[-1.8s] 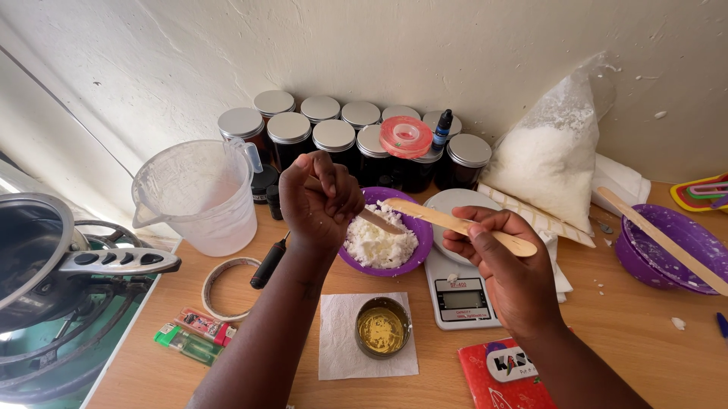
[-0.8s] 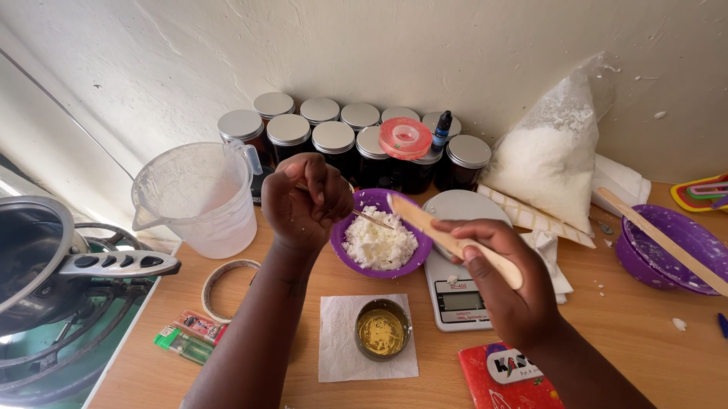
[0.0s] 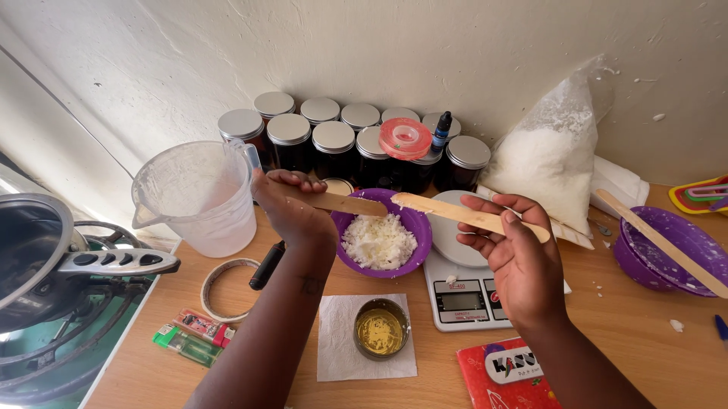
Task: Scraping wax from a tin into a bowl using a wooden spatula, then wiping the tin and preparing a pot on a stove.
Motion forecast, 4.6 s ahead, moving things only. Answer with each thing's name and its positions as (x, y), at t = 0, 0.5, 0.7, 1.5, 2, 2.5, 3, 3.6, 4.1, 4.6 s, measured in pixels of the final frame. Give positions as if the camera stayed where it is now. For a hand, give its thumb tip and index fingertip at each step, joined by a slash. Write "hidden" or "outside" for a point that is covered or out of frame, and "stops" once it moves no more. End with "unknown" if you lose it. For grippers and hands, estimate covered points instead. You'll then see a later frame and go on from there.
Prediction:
wooden spatula: (332, 202) (333, 211) (356, 212) (372, 212) (356, 203) (352, 205) (353, 203) (371, 216) (358, 206) (340, 201)
wooden spatula: (470, 217) (455, 213) (442, 220) (410, 227) (472, 214) (455, 221) (462, 213) (444, 233) (457, 218) (394, 233)
left hand: (260, 171)/(292, 184) (254, 176)/(284, 196) (287, 166)/(308, 203) (321, 170)/(333, 206) (293, 163)/(308, 194) (291, 165)/(310, 198) (283, 154)/(304, 194) (308, 174)/(329, 205) (298, 169)/(320, 202) (268, 167)/(296, 195)
right hand: (508, 218)/(496, 206) (494, 213)/(480, 214) (478, 218)/(461, 220) (431, 261)/(415, 227) (503, 235)/(480, 213) (490, 221)/(474, 215) (497, 220)/(489, 211) (481, 229)/(462, 258) (471, 240)/(467, 215) (432, 295)/(406, 251)

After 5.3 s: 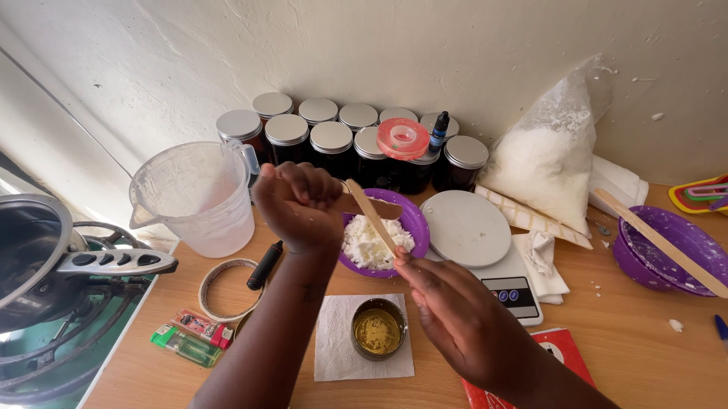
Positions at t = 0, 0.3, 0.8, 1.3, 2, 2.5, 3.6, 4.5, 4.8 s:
wooden spatula: (348, 203) (351, 202) (355, 211) (349, 210) (346, 204) (352, 206) (329, 189) (348, 195) (341, 189)
wooden spatula: (386, 236) (451, 216) (445, 231) (467, 216) (457, 234) (418, 211) (411, 220) (377, 228) (421, 210)
left hand: (272, 169)/(301, 199) (286, 166)/(306, 198) (310, 174)/(319, 208) (285, 157)/(305, 201) (286, 160)/(304, 201) (287, 170)/(300, 191) (245, 173)/(258, 195) (261, 188)/(274, 196) (253, 190)/(267, 195)
right hand: (420, 300)/(403, 255) (486, 238)/(464, 217) (481, 240)/(454, 225) (501, 227)/(475, 211) (485, 241)/(461, 228) (445, 274)/(430, 232) (427, 290)/(422, 246) (404, 297)/(388, 263) (433, 272)/(430, 229)

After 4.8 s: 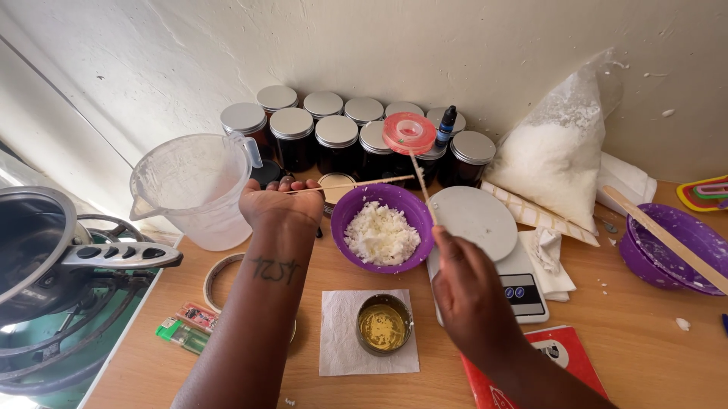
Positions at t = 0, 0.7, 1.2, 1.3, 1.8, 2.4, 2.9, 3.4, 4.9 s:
wooden spatula: (347, 185) (354, 196) (370, 207) (374, 207) (367, 203) (368, 201) (357, 220) (355, 217) (342, 184)
wooden spatula: (430, 208) (468, 233) (475, 199) (474, 206) (474, 226) (443, 237) (493, 225) (478, 241) (489, 192)
left hand: (259, 185)/(273, 190) (281, 150)/(295, 187) (318, 153)/(320, 195) (318, 153)/(322, 195) (306, 158)/(317, 196) (303, 158)/(318, 196) (298, 166)/(307, 198) (296, 167)/(302, 200) (263, 139)/(288, 182)
right hand: (440, 271)/(439, 227) (499, 241)/(471, 223) (520, 204)/(494, 201) (518, 205)/(488, 206) (511, 225)/(484, 225) (455, 265)/(442, 247) (528, 234)/(509, 234) (511, 247)/(494, 248) (526, 203)/(511, 198)

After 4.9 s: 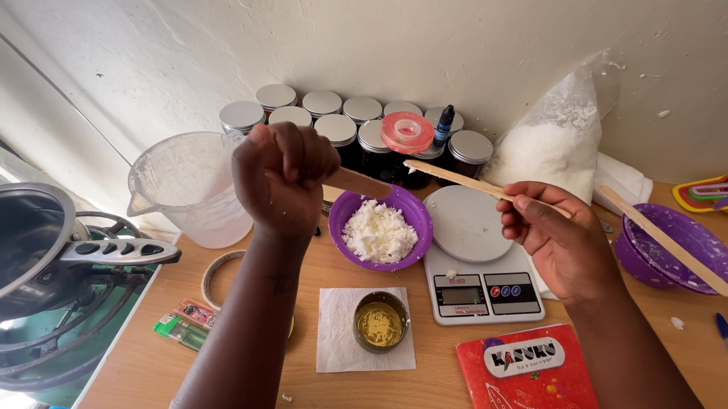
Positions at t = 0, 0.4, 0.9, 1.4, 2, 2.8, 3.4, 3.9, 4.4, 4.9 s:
wooden spatula: (341, 178) (311, 167) (321, 171) (364, 191) (371, 206) (361, 210) stops
wooden spatula: (487, 189) (487, 193) (438, 222) (421, 224) stops
round gold tin: (380, 322) (380, 322) (380, 322) (380, 322) (380, 322) (380, 322) (381, 324) (387, 325) (376, 322) (284, 254)
gold tin lid: (286, 328) (286, 328) (286, 328) (286, 328) (286, 328) (282, 336) (297, 308) (296, 301) (293, 271) hidden
left hand: (264, 132)/(288, 176) (243, 128)/(262, 150) (243, 143)/(272, 150) (295, 169)/(313, 158) (329, 201)/(287, 184) (275, 347)/(307, 290) (310, 324)/(317, 268) (280, 329)/(304, 262) (266, 292)/(284, 258) (248, 267)/(246, 248)
right hand: (524, 200)/(509, 195) (549, 178)/(523, 204) (479, 233)/(466, 218) (461, 227)/(467, 218) (500, 204)/(497, 192) (425, 312)/(415, 295) (385, 363)/(393, 284) (393, 363)/(400, 290) (383, 358)/(382, 281) (274, 278)/(292, 231)

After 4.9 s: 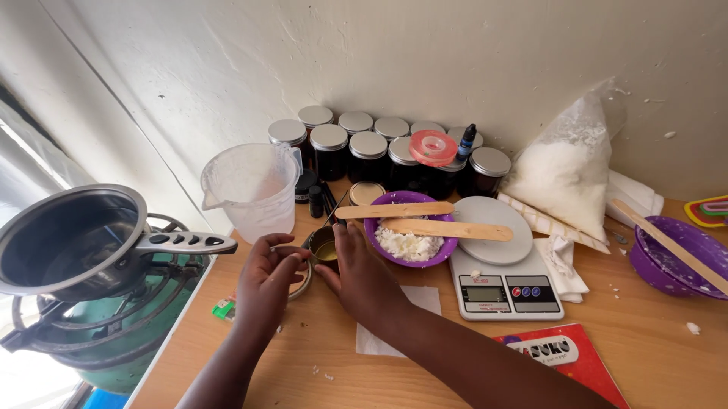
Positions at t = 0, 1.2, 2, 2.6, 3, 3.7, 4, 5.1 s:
white paper napkin: (381, 340) (428, 347) (410, 312) (398, 340) (398, 331) (410, 344) (410, 328) (354, 355)
red Kasuku notebook: (560, 366) outside outside stops
left hand: (296, 257)/(293, 241) (404, 353)/(415, 337) (347, 290)/(394, 305) (369, 294)/(408, 271) (368, 287)/(402, 261) (397, 333)/(414, 271) (363, 287)/(380, 250) (361, 276)/(417, 282)
right hand: (317, 267)/(335, 227) outside/(518, 351) (415, 308)/(404, 289) (409, 306)/(392, 293) (393, 320)/(387, 310) (404, 311)/(398, 304) (412, 306)/(406, 291) (386, 398)/(351, 408)

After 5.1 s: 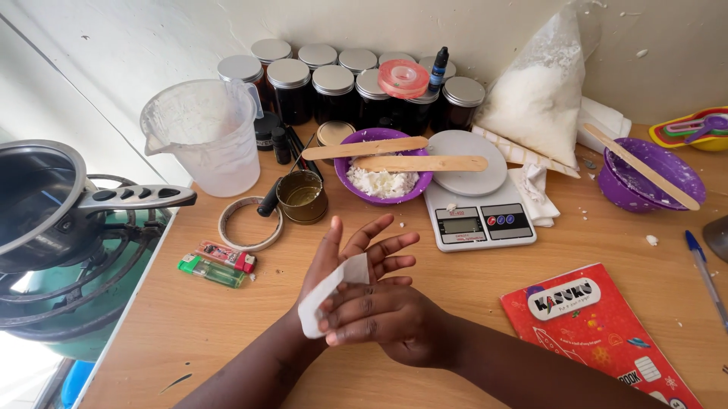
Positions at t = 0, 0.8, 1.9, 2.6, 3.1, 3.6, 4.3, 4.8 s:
white paper napkin: (331, 291) (376, 262) (368, 259) (397, 210) (327, 239) (256, 260) (260, 317) (347, 328)
left hand: (334, 215)/(393, 217) (379, 262)/(374, 258) (276, 182)/(281, 191) (215, 174)/(233, 183) (215, 178)/(227, 189) (228, 255)/(229, 234) (217, 251)/(222, 228) (229, 229)/(222, 234)
right hand: (364, 324)/(329, 339) (394, 259)/(376, 256) (371, 258)/(367, 249) (409, 227)/(403, 219) (346, 258)/(332, 250) (284, 278)/(265, 278) (286, 292)/(268, 320) (368, 312)/(352, 337)

